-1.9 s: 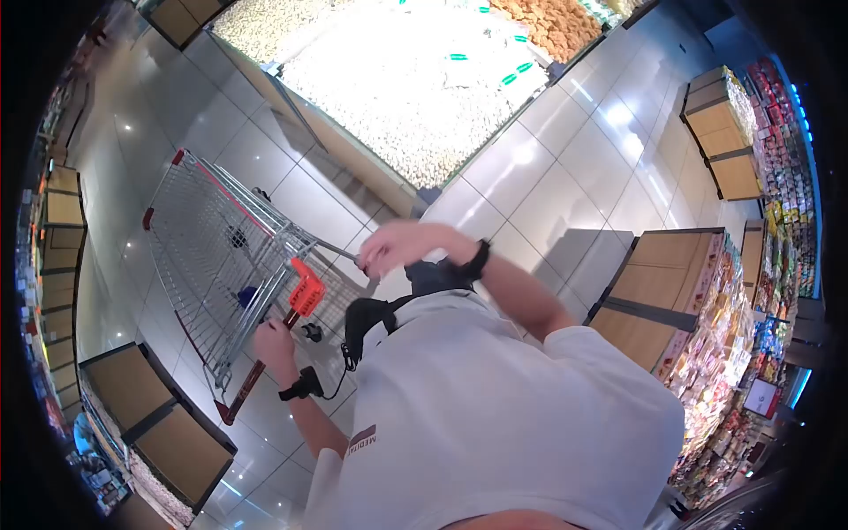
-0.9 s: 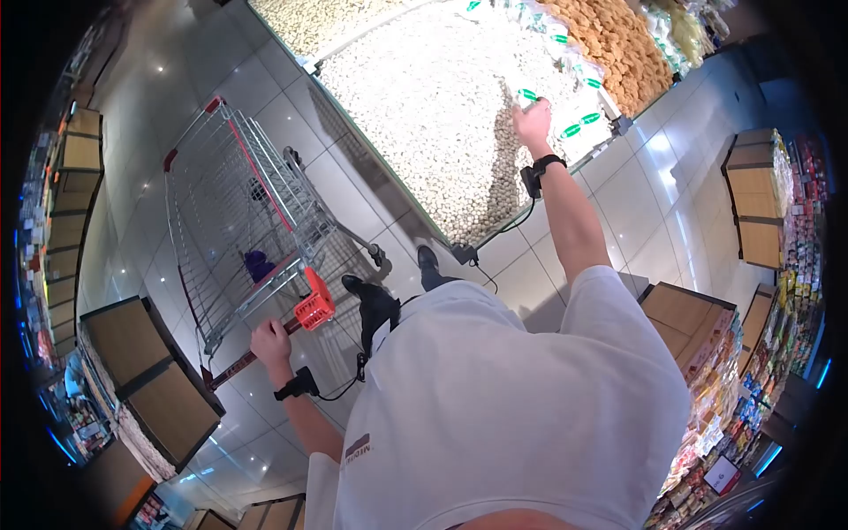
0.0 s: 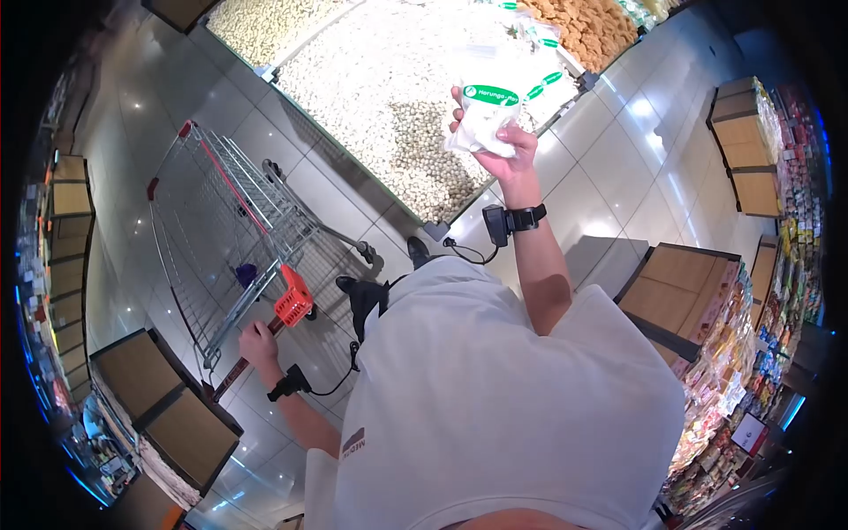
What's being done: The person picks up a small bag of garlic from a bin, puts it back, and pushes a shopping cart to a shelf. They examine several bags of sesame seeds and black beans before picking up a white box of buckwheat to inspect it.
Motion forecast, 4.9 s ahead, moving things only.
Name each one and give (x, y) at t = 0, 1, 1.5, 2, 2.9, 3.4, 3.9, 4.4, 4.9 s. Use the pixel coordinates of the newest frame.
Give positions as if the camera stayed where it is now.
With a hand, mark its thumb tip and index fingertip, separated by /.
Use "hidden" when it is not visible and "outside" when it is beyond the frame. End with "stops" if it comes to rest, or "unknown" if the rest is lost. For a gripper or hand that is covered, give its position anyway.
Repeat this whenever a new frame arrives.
small clear bag of garlic with green label: (486, 111) (494, 105) (487, 82) stops
small round white nut: hidden hidden hidden (429, 131) (414, 150) (458, 197) (449, 202) (433, 155) hidden
right hand: (505, 134)/(470, 84) (501, 102)/(490, 98) (459, 102)/(470, 88) (430, 145)/(430, 138) (421, 157)/(417, 147) (453, 200)/(454, 188) (441, 207)/(447, 196) (431, 155)/(443, 159) (434, 171)/(438, 163)

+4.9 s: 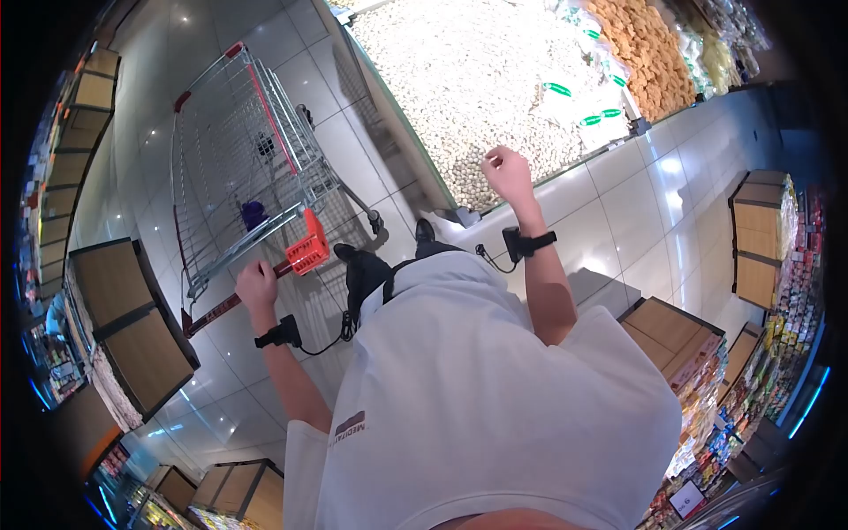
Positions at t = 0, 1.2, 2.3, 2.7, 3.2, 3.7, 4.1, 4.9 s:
metal shopping cart with red handle: (248, 172) (200, 196) (178, 74) (169, 42) (167, 18) (170, 1) outside outside
left hand: (263, 261)/(263, 268) (191, 307)/(192, 310) (154, 177)/(155, 183) (138, 124)/(140, 129) (136, 89)/(135, 96) (140, 62)/(139, 68) (140, 50)/(140, 52) (135, 17)/(134, 22)
right hand: (486, 162)/(490, 156) (298, 228)/(310, 203) (245, 54)/(256, 52) (228, 13)/(239, 11) outside outside outside outside

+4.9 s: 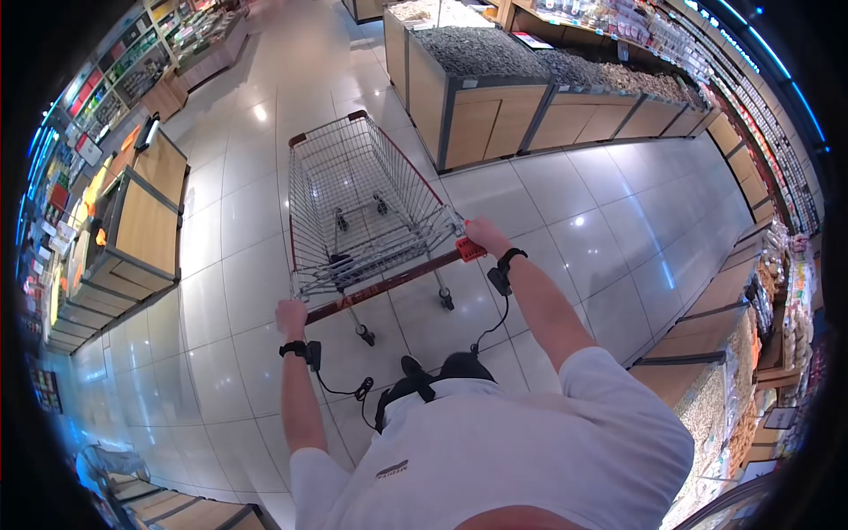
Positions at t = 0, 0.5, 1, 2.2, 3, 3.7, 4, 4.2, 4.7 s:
metal shopping cart with red handle: (366, 212) (334, 127) (317, 76) (314, 15) outside outside outside outside outside
left hand: (294, 301)/(290, 306) (269, 204)/(264, 212) (262, 145)/(255, 153) (273, 51)/(267, 56) (283, 27)/(279, 30) (315, 5)/(312, 6) outside outside outside
right hand: (466, 226)/(467, 236) (417, 143)/(423, 154) (379, 91)/(383, 99) (351, 31)/(354, 36) (343, 18)/(344, 21) (342, 3)/(344, 4) outside outside outside/(400, 3)

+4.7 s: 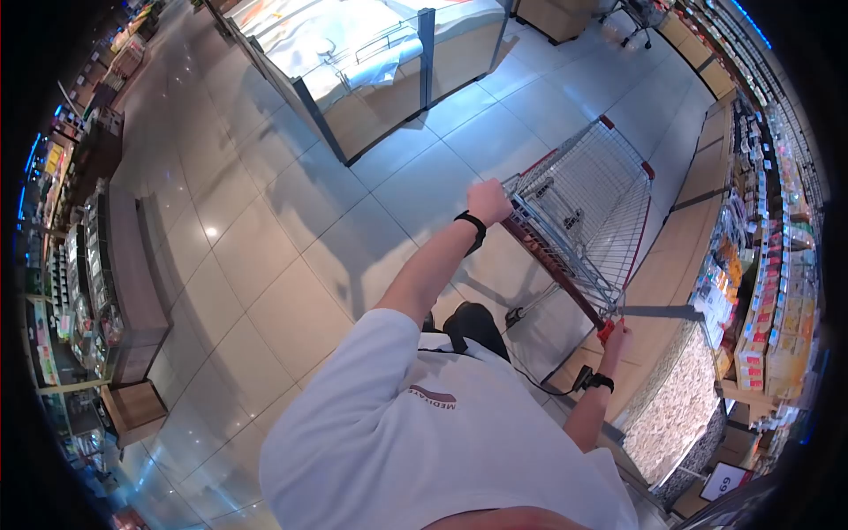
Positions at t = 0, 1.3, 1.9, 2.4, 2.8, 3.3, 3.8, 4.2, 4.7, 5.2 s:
metal shopping cart with red handle: (583, 223) (689, 131) (726, 144) (739, 164) (748, 173) (737, 179) (777, 235) stops
left hand: (502, 202)/(494, 198) (563, 115)/(550, 108) (647, 135)/(639, 126) (698, 176)/(688, 172) (710, 171)/(699, 165) (701, 166)/(698, 158) (732, 266)/(734, 267) (722, 313)/(725, 321) (721, 305)/(720, 309) (721, 297)/(722, 302)
right hand: (620, 319)/(615, 326) (656, 225)/(654, 234) (689, 199)/(683, 204) (677, 288)/(672, 290) (703, 314)/(700, 317) (709, 326)/(708, 338) (714, 334)/(714, 343) (712, 337)/(712, 342) (707, 333)/(705, 334) (707, 327)/(705, 328)

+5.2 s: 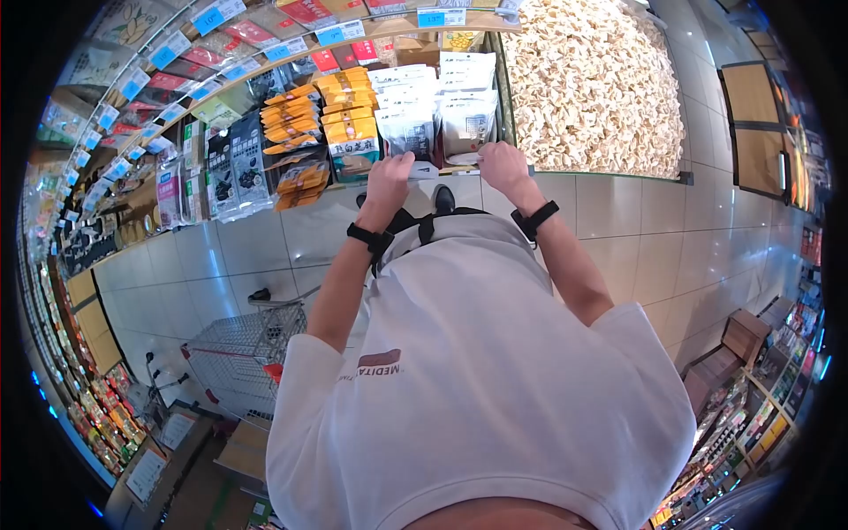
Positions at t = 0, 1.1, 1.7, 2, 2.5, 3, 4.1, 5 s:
white pouch of black sesame seeds: (416, 170) (395, 181) stops
white pouch of pale seeds: (464, 160) (471, 166) (479, 162) (479, 162) (476, 169) (483, 167) stops
white pouch of pale seeds: (468, 125) (466, 128) (461, 120) (461, 118) (468, 149) (475, 152) (481, 154) (481, 157)
left hand: (402, 171)/(410, 161) (452, 192)/(455, 171) (456, 175)/(467, 160) (454, 178)/(465, 166) (452, 174)/(464, 164) (451, 180)/(464, 161) (454, 180)/(463, 153) (450, 185)/(461, 160)
right hand: (487, 159)/(485, 158) (491, 143)/(491, 143) (483, 129)/(482, 122) (478, 120)/(476, 108) (486, 170)/(496, 171) (471, 99)/(466, 70) (477, 97)/(470, 79) (478, 90)/(474, 83)

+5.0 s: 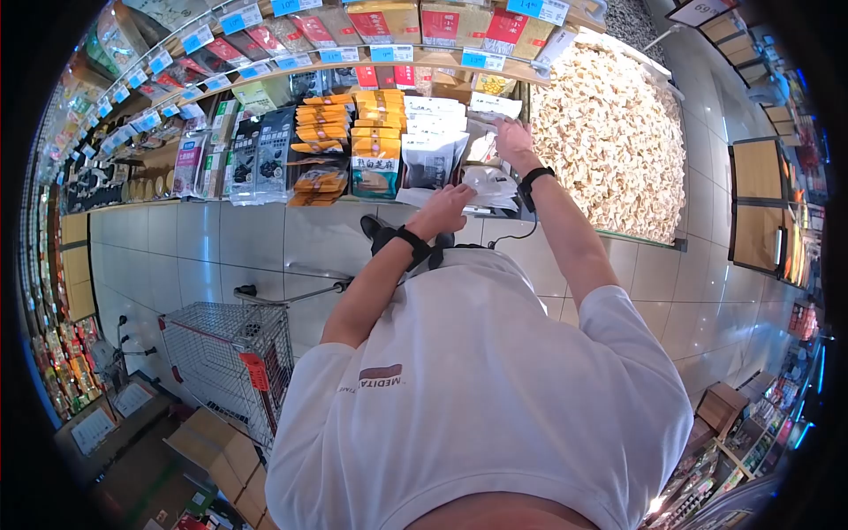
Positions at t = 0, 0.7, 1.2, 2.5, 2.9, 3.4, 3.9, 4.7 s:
left hand: (458, 217)/(473, 195) (459, 211)/(471, 185) (466, 207)/(477, 181) (464, 201)/(476, 178) (465, 200)/(471, 173) (462, 200)/(469, 177) (413, 211)/(415, 183) (487, 208)/(488, 225)
right hand: (500, 134)/(497, 127) (507, 166)/(504, 163) (501, 144)/(498, 134) (497, 166)/(498, 170) (498, 124)/(500, 118) (505, 159)/(503, 158) (500, 170)/(501, 160) (492, 155)/(489, 138)

